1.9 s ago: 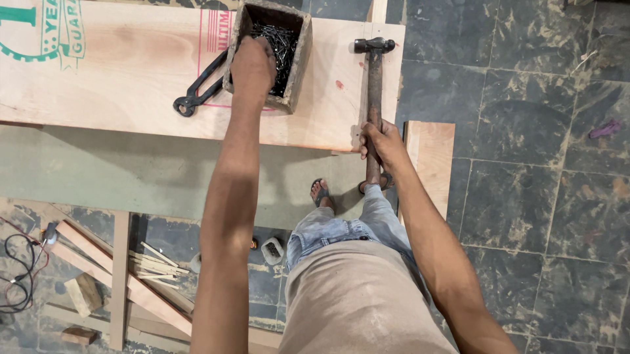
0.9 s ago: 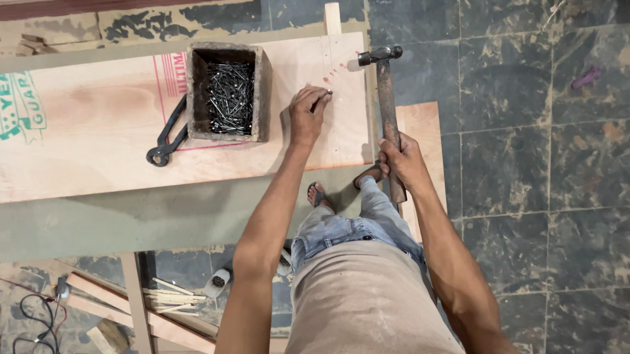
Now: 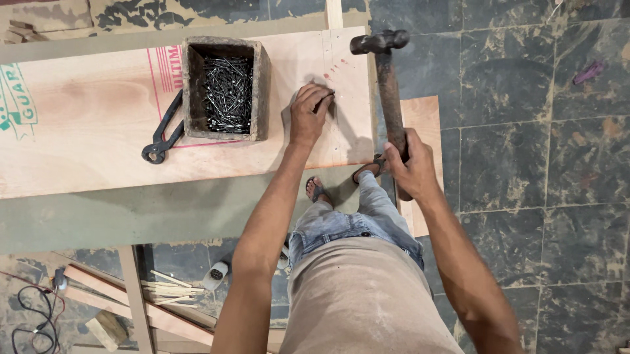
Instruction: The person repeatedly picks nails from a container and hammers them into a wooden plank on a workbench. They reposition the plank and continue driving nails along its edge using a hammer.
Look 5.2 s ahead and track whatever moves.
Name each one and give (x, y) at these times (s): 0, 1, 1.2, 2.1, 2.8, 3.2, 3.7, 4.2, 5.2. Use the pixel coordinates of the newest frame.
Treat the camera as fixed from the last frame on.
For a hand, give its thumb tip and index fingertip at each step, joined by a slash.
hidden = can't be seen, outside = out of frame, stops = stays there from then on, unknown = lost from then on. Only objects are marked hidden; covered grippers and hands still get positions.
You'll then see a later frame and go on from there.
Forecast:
ball-peen hammer with wooden handle: (390, 100) (379, 101) (369, 115) (364, 114) (410, 89) (375, 100) (367, 100) (367, 106) (386, 85)
left hand: (329, 98)/(328, 92) (329, 97)/(328, 92) (326, 99)/(329, 93) (324, 102)/(326, 95) (327, 102)/(326, 95) (308, 115)/(314, 99) (312, 119)/(312, 103) (310, 122)/(311, 102) (312, 127)/(314, 102)
right hand: (386, 143)/(391, 141) (392, 155)/(404, 140) (386, 155)/(400, 147) (383, 154)/(396, 145) (410, 162)/(421, 151) (394, 150)/(405, 139) (387, 151)/(399, 139) (381, 152)/(391, 142) (393, 150)/(402, 139)

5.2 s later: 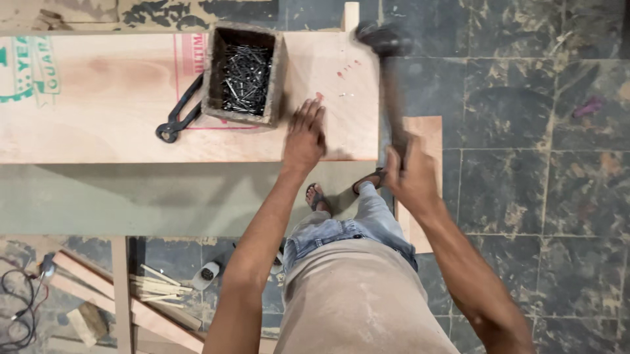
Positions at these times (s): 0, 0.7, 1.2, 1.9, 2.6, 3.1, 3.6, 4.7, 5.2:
ball-peen hammer with wooden handle: (393, 93) (380, 112) (366, 121) (371, 99) (365, 116) (386, 98) (378, 119) (375, 152) (373, 149)
left hand: (320, 132)/(324, 108) (330, 143)/(323, 111) (328, 140)/(322, 112) (328, 143)/(321, 113) (327, 144)/(320, 113) (327, 144)/(319, 114) (336, 194)/(328, 170) (331, 172)/(331, 169) (335, 180)/(330, 169)
right hand: (396, 154)/(404, 145) (386, 152)/(394, 143) (373, 155)/(385, 149) (378, 154)/(397, 126) (375, 164)/(382, 126) (384, 152)/(398, 121) (386, 154)/(394, 119) (375, 159)/(386, 134) (374, 161)/(385, 137)

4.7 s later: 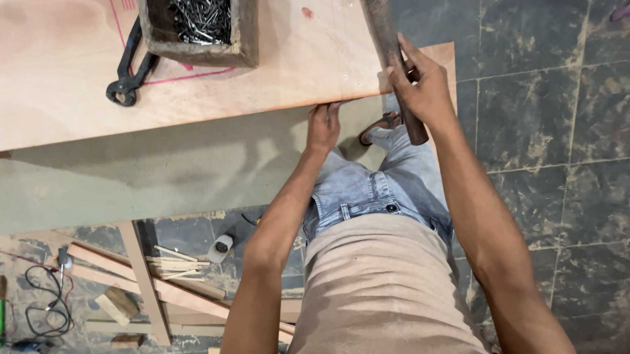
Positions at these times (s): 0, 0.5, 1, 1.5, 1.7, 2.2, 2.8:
ball-peen hammer with wooden handle: (391, 51) (387, 51) (393, 15) (389, 23) (393, 27) (387, 49) (380, 61)
left hand: (337, 102)/(338, 99) (343, 113)/(336, 102) (342, 79)/(338, 67) (341, 86)/(336, 72) (333, 122)/(332, 121) (354, 98)/(353, 108) (365, 63)/(368, 81)
right hand: (389, 71)/(401, 37) (388, 76)/(399, 44) (391, 53)/(397, 19) (384, 50)/(395, 19) (382, 43)/(396, 14) (375, 66)/(397, 25) (412, 66)/(410, 60)

